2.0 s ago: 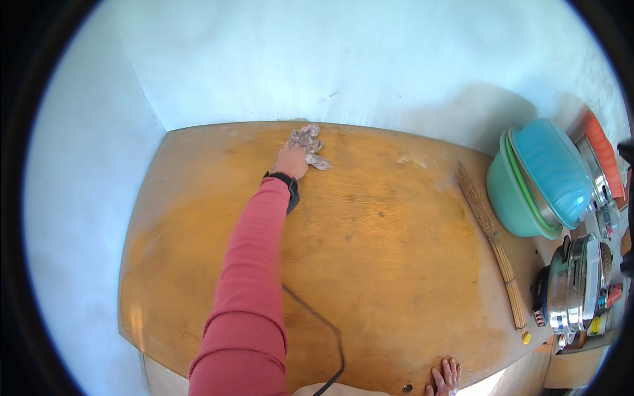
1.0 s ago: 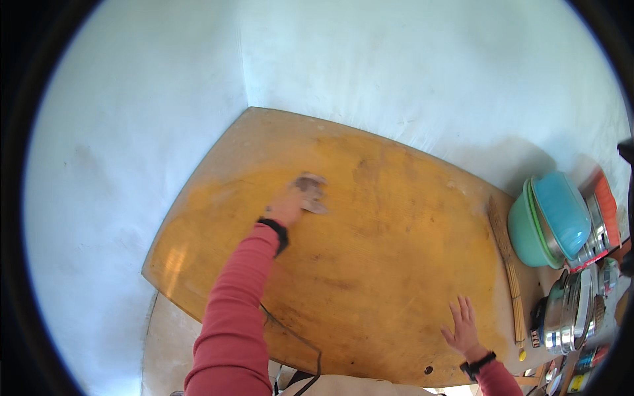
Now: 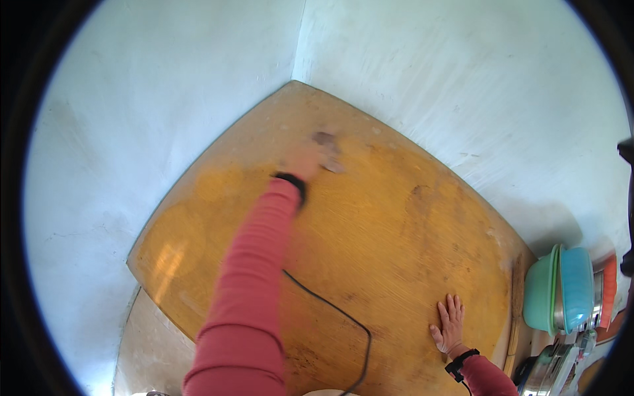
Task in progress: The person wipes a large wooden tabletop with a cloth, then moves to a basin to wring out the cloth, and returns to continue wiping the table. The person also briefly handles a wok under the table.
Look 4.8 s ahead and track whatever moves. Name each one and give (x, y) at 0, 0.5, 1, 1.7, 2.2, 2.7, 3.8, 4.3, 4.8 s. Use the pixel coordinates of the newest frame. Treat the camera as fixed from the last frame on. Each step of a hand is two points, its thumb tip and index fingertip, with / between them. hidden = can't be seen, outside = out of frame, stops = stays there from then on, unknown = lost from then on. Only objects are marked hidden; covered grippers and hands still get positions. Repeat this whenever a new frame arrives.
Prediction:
gray-pink cleaning cloth: (326, 150) (326, 139) (265, 120) (341, 113) (387, 135) (305, 127) (226, 145) (150, 235) (263, 155)
left hand: (321, 156)/(323, 154) (339, 153)/(340, 142) (277, 126)/(273, 126) (348, 124)/(340, 121) (380, 140)/(381, 138) (300, 142)/(302, 141) (231, 161)/(225, 148) (150, 260)/(149, 240) (278, 174)/(284, 169)

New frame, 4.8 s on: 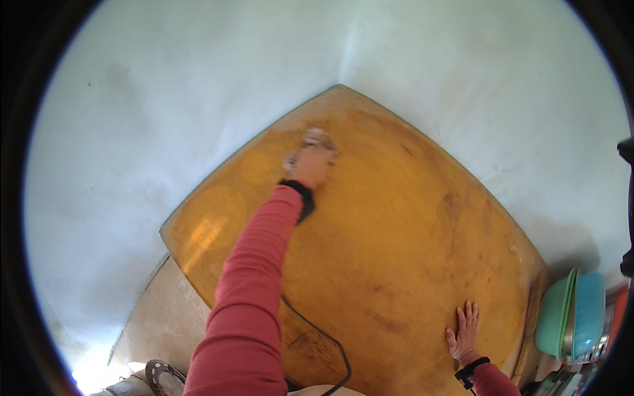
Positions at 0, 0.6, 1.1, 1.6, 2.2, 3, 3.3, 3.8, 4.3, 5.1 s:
gray-pink cleaning cloth: (312, 146) (303, 123) (307, 140) (347, 257) (445, 184) (451, 360) (490, 348) (509, 329) (457, 386) (394, 325)
left hand: (324, 165)/(331, 161) (302, 134)/(305, 123) (291, 158)/(307, 149) (321, 283)/(349, 279) (446, 197)/(456, 188) (437, 378)/(451, 380) (484, 358)/(495, 356) (503, 350)/(511, 337) outside (396, 342)/(401, 327)
right hand: (448, 329)/(460, 310) (445, 334)/(457, 315) (445, 324)/(457, 303) (437, 375)/(455, 354) outside outside outside outside outside outside

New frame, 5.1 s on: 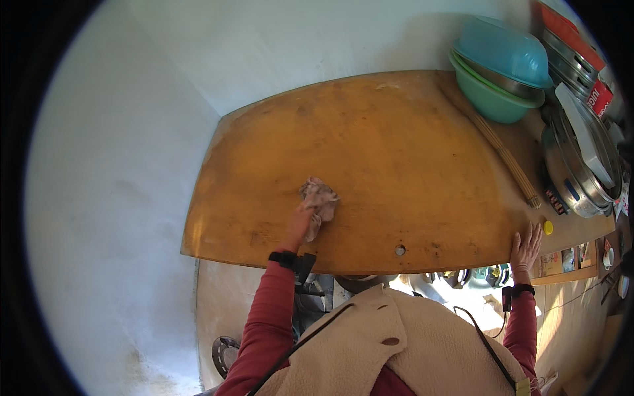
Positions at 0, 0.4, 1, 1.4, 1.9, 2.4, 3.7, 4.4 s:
gray-pink cleaning cloth: (319, 203) (290, 208) (369, 205) (471, 245) (490, 234) (497, 236) hidden hidden
left hand: (314, 208)/(317, 199) (267, 202)/(256, 202) (361, 221)/(366, 206) (458, 255)/(473, 249) (480, 239)/(490, 224) (487, 244)/(495, 229) (510, 273)/(507, 269) (566, 333)/(563, 332)

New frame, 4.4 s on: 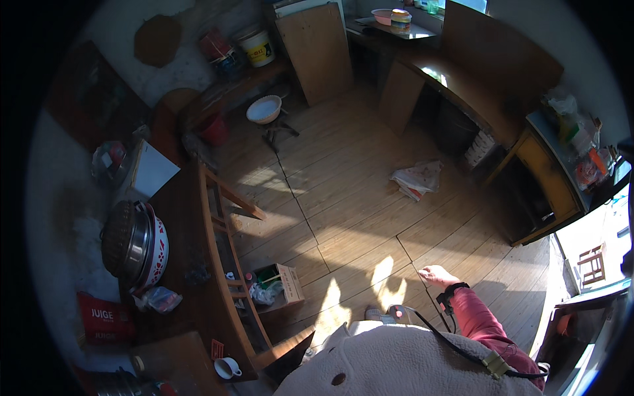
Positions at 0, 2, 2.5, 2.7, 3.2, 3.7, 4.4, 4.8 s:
gray-pink cleaning cloth: hidden (257, 114) (266, 111) (266, 114) (271, 121) (268, 115) (262, 107) (264, 109)
left hand: (340, 327)/(340, 327) (254, 115)/(256, 119) (267, 114)/(263, 114) (272, 116)/(268, 115) (277, 122)/(276, 124) (270, 113)/(269, 113) (256, 111)/(260, 108) (258, 108)/(264, 109)
right hand: (420, 273)/(424, 276) (341, 88)/(345, 92) (277, 95)/(278, 97) (275, 104)/(273, 106) (280, 114)/(277, 118) (274, 114)/(274, 117) (260, 106)/(262, 107) (265, 108)/(264, 107)

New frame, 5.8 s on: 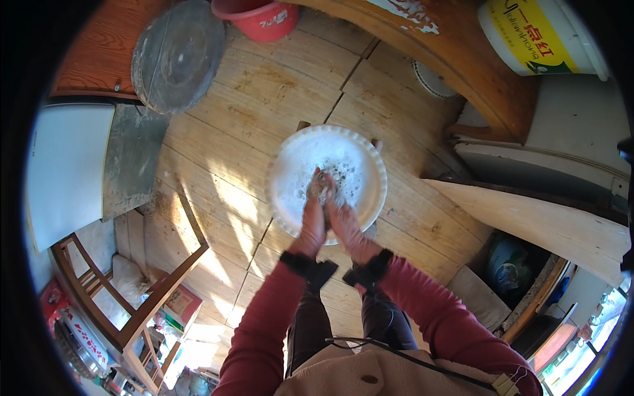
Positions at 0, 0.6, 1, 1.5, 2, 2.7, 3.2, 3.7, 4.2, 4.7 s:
gray-pink cleaning cloth: (323, 189) (328, 190) (325, 202) (329, 208) (326, 204) (323, 182) (327, 181) (318, 211) (321, 202) (320, 199)
left hand: (315, 183)/(317, 171) (317, 184)/(321, 172) (323, 185)/(324, 175) (312, 190)/(330, 184) (316, 192)/(329, 188) (315, 177)/(311, 181) (327, 194)/(320, 191) (279, 202)/(291, 193) (306, 188)/(316, 182) (308, 181)/(323, 181)
right hand: (320, 208)/(325, 180) (331, 189)/(333, 176) (321, 203)/(334, 177) (322, 191)/(327, 172) (312, 203)/(317, 193) (337, 186)/(346, 168) (334, 196)/(334, 184) (339, 178)/(319, 184) (320, 178)/(322, 172) (310, 202)/(315, 192)

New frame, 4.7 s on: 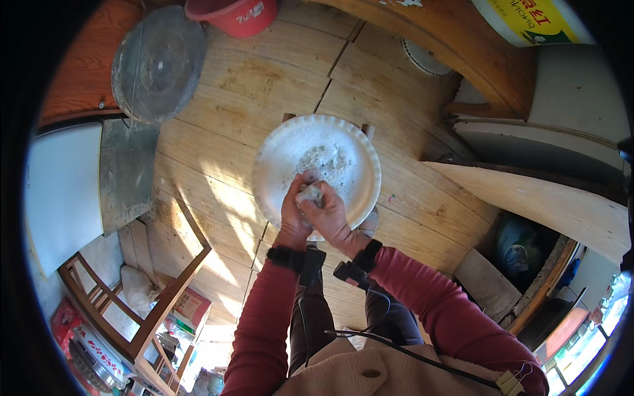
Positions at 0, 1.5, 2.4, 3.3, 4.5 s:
gray-pink cleaning cloth: (310, 194) (311, 189) (310, 183) (306, 175) (317, 188)
left hand: (296, 176)/(312, 174) (334, 204)/(332, 199) (308, 178)/(305, 188) (308, 181)/(326, 175) (318, 194)/(327, 183)
right hand: (300, 198)/(305, 187) (307, 177)/(304, 173) (328, 183)/(332, 175) (312, 184)/(317, 161) (317, 188)/(321, 184)

